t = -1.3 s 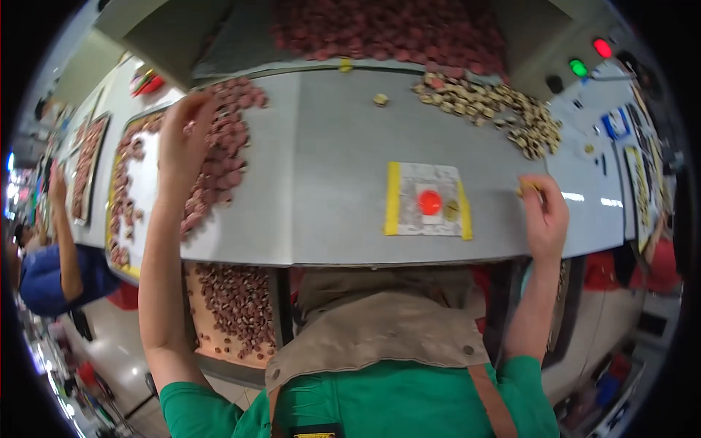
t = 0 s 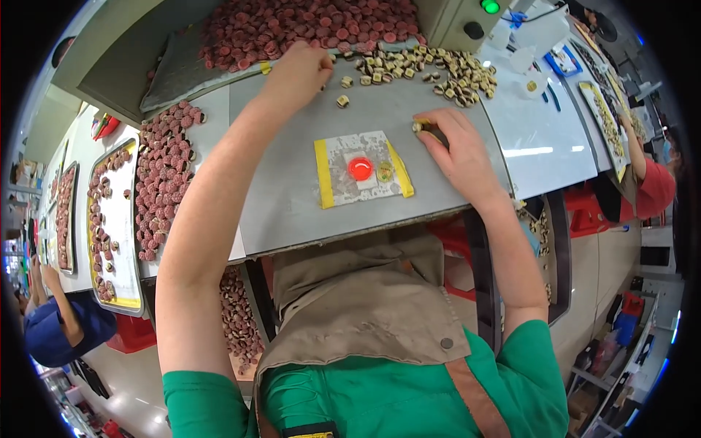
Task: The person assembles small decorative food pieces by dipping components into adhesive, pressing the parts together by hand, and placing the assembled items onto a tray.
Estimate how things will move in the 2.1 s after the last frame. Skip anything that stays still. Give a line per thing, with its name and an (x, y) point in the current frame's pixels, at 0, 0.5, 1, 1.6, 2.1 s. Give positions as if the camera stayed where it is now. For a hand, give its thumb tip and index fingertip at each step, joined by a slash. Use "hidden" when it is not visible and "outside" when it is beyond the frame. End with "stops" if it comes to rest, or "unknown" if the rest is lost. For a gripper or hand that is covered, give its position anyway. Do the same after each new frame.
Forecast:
small yellow and brown piece: (418, 126) (418, 131) (365, 168) (363, 171) (367, 166)
small pink round cap: hidden hidden (298, 154) (316, 155) (316, 160)
left hand: (322, 74)/(324, 67) (301, 73)/(308, 62) (300, 160)/(304, 137) (294, 156)/(315, 135) (299, 165)/(318, 141)
right hand: (427, 136)/(425, 118) (427, 137)/(426, 125) (380, 172)/(373, 159) (381, 177)/(367, 165) (381, 171)/(368, 159)

